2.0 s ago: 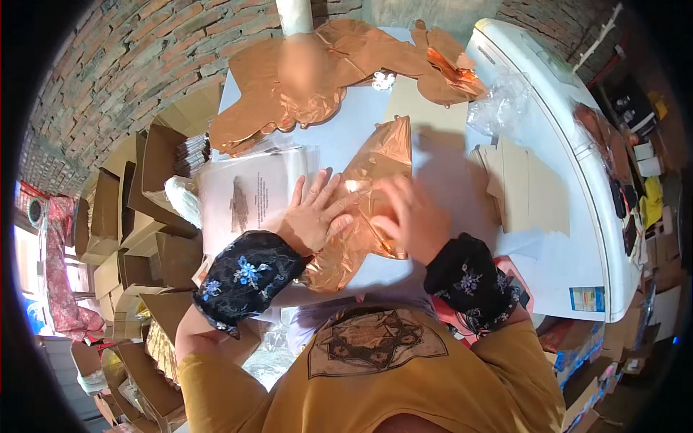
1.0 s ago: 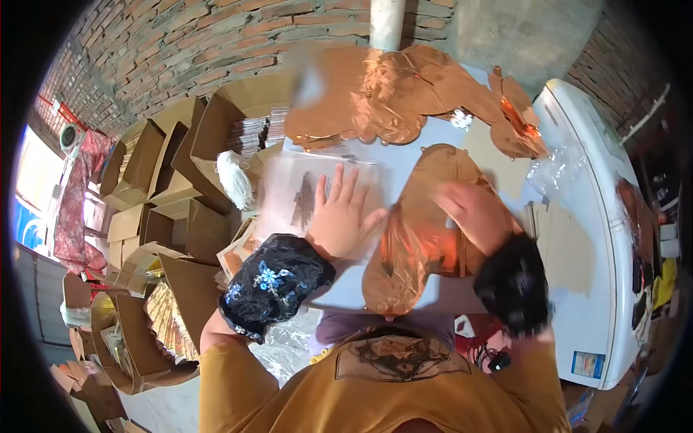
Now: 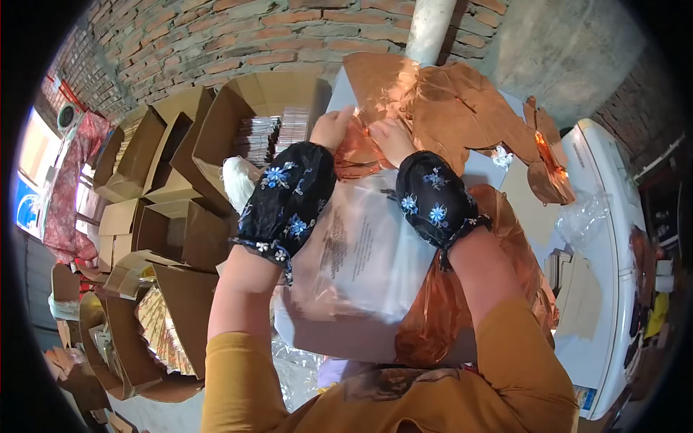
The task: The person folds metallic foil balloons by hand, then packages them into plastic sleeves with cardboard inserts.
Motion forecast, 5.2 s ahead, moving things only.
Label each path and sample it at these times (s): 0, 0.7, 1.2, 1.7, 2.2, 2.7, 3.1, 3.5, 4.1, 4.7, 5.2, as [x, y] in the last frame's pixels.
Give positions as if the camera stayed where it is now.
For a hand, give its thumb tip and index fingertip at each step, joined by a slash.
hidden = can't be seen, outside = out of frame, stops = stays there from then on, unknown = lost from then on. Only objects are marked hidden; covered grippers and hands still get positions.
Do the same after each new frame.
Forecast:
copper foil letter A balloon: [455, 276] [455, 276] [455, 276] [455, 276] [455, 276] [455, 276] [455, 276] [455, 276] [537, 277] [525, 245] [539, 278]
copper foil letter balloon: [374, 114] [378, 113] [429, 66] [510, 67] [476, 291] [483, 298] [479, 291] [462, 285] [458, 282] [460, 253] [464, 266]
left hand: [355, 112]/[352, 123] [355, 108]/[354, 120] [384, 155]/[385, 135] [381, 152]/[382, 136] [437, 207]/[440, 183] [480, 249]/[484, 221] [474, 241]/[489, 216] [475, 246]/[484, 219] [474, 245]/[484, 218] [477, 214]/[487, 190] [481, 223]/[493, 198]
right hand: [370, 130]/[370, 131] [370, 129]/[373, 124] [425, 18]/[420, 22] [544, 18]/[533, 28] [469, 348]/[468, 335] [442, 373]/[436, 359] [429, 361]/[424, 343] [485, 344]/[498, 313] [519, 244]/[524, 243] [519, 215]/[523, 216] [552, 243]/[554, 228]

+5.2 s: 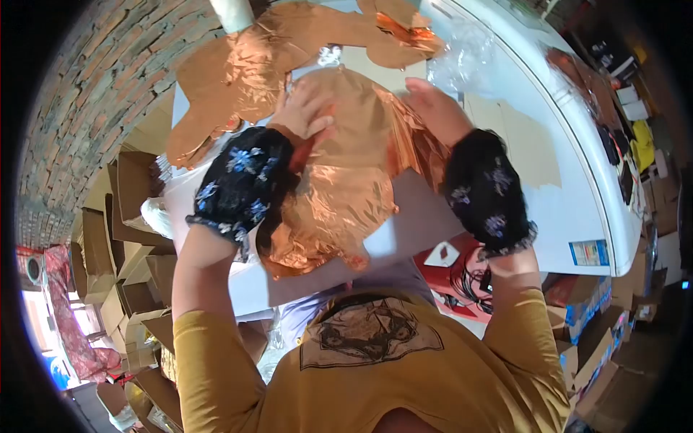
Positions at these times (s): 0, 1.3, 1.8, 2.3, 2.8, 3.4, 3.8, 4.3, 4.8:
copper foil letter A balloon: [414, 141] [431, 157] [435, 161] stops
left hand: [328, 125]/[329, 96] [358, 215]/[361, 172] unknown
right hand: [411, 98]/[410, 83] [450, 198]/[444, 183] stops

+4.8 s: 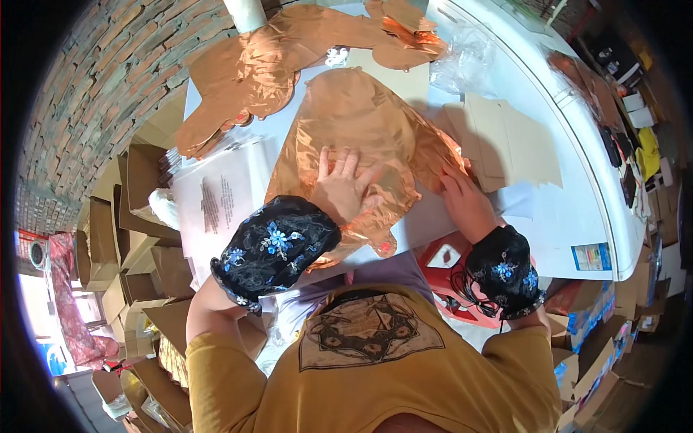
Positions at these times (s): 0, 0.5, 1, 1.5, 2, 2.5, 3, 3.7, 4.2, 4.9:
copper foil letter balloon: [406, 36] [406, 36] [406, 36] [406, 36] [406, 36] [406, 36] [406, 36] [406, 36] [406, 36] [402, 17]
left hand: [380, 197]/[378, 160] [381, 200]/[380, 162] [381, 197]/[380, 161] [256, 183]/[266, 159] [264, 218]/[271, 193] [267, 218]/[271, 192] [267, 217]/[271, 192] [268, 217]/[269, 193] [253, 212]/[254, 187] [228, 245]/[225, 218]
right hand: [449, 194]/[445, 177] [449, 196]/[446, 178] [448, 197]/[446, 180] [406, 241]/[401, 207] [366, 259]/[366, 218] unknown

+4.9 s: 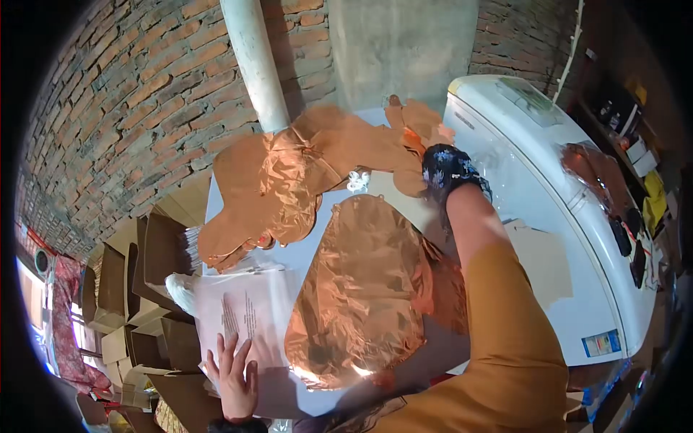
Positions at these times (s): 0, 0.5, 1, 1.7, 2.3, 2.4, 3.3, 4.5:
copper foil letter balloon: [422, 130] [416, 119] [448, 84] [545, 191] [505, 278] [425, 298] [338, 321] [357, 334]
left hand: [251, 367]/[248, 345] [248, 358]/[247, 335] [307, 298]/[302, 263] [462, 235]/[477, 215] [443, 301]/[454, 276] [344, 273]/[361, 254] [312, 336]/[308, 327] [312, 266]/[308, 256]
right hand: [424, 139]/[436, 130] [433, 97]/[441, 99] [447, 35]/[445, 41] [508, 41]/[483, 54] [539, 163]/[491, 120] [489, 197]/[461, 149] [426, 289]/[424, 276] [416, 346]/[414, 342]

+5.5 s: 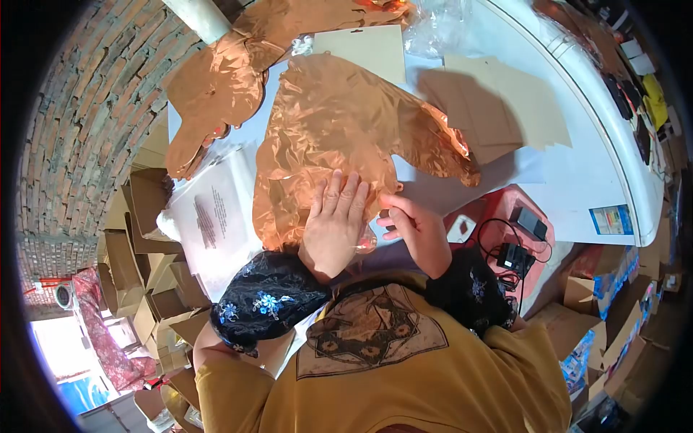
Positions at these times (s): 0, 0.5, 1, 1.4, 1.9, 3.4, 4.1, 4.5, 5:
copper foil letter balloon: [323, 157] [325, 151] [326, 157] [327, 148] [330, 148] [335, 145] [320, 139] [324, 136] [330, 132]
left hand: [360, 219]/[365, 181] [358, 212]/[359, 177] [370, 226]/[363, 189] [366, 201]/[359, 168] [378, 202]/[373, 172] [381, 204]/[369, 172] [351, 158]/[346, 135] [339, 146]/[335, 120] [329, 116]/[326, 94]
right hand: [394, 210]/[383, 199] [392, 199]/[381, 190] [389, 200]/[378, 193] [396, 219]/[386, 209] [409, 229]/[399, 223] [396, 190]/[389, 174] [378, 182]/[370, 173] stops

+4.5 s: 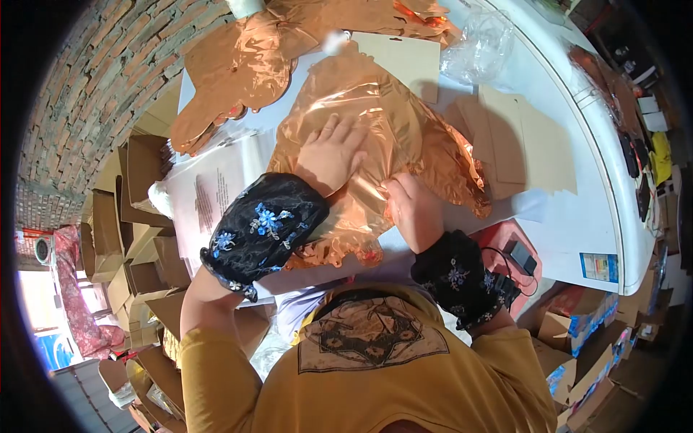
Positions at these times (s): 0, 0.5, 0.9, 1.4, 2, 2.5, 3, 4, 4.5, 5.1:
copper foil letter balloon: [349, 141] [355, 137] [357, 129] [363, 125] [372, 124] [371, 125] [363, 131] [360, 139] [361, 137] [355, 138]
left hand: [361, 153]/[362, 126] [355, 120]/[356, 97] [350, 60]/[338, 48] [335, 50]/[327, 41] [372, 106]/[380, 85] [377, 119]/[380, 94] [359, 139]/[354, 105] [370, 170]/[364, 129] [375, 172]/[370, 131] [373, 172]/[370, 131]
right hand: [393, 200]/[388, 190] [392, 200]/[389, 192] [392, 200]/[387, 188] [391, 203]/[387, 189] [392, 204]/[387, 189] [394, 203]/[392, 196] [391, 201]/[391, 193] [430, 193]/[424, 184] [427, 192]/[422, 181] [384, 169]/[382, 158]

